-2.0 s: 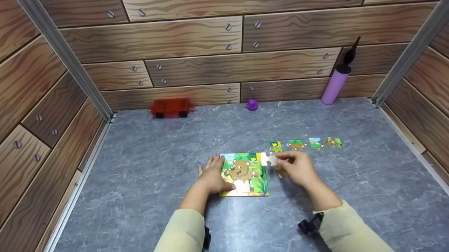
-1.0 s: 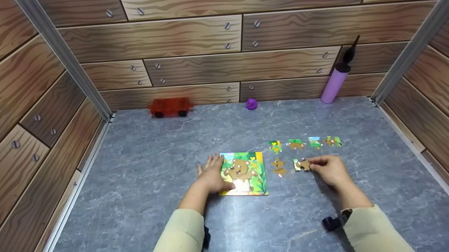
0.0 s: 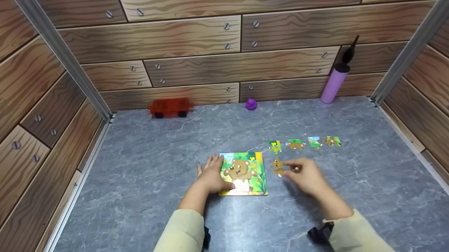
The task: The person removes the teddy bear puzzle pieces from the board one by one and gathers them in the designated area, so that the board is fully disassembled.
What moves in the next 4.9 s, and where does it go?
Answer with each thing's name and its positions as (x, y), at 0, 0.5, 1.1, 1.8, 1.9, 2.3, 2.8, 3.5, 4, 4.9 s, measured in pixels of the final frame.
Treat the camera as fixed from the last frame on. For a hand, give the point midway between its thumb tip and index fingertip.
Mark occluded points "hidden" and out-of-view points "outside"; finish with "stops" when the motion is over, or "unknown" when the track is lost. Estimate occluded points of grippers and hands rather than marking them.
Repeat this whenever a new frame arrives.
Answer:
green leafy corner puzzle piece: (257, 185) (257, 185) (257, 185) (256, 185) (256, 185) (257, 184) (278, 172) (322, 163) (325, 165) (325, 165)
right hand: (289, 171) (264, 185) (263, 188) (263, 188) (264, 188) (265, 187) (285, 175) (328, 166) (332, 167) (308, 168)

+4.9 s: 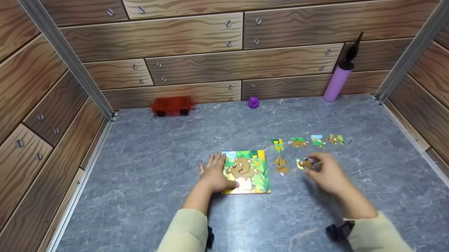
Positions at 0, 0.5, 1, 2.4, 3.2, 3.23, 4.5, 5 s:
pink and brown puzzle piece: (246, 184) (246, 184) (246, 184) (245, 183) (287, 164) (290, 163) (349, 158) (349, 161)
right hand: (311, 167) (262, 181) (255, 186) (255, 186) (294, 166) (297, 166) (357, 160) (358, 163)

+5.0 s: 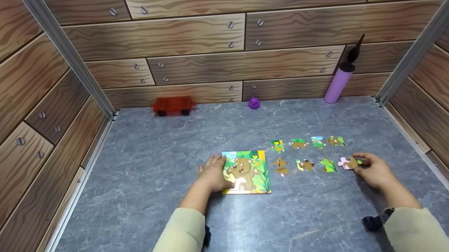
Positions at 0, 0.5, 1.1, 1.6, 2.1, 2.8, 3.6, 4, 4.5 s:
yellow and pink corner puzzle piece: (230, 181) (230, 181) (230, 181) (230, 181) (230, 181) (234, 183) (237, 183) (262, 183) (284, 185)
right hand: (359, 164) (352, 162) (280, 171) (247, 185) (243, 187) (244, 187) (249, 184) (269, 185) (290, 189)

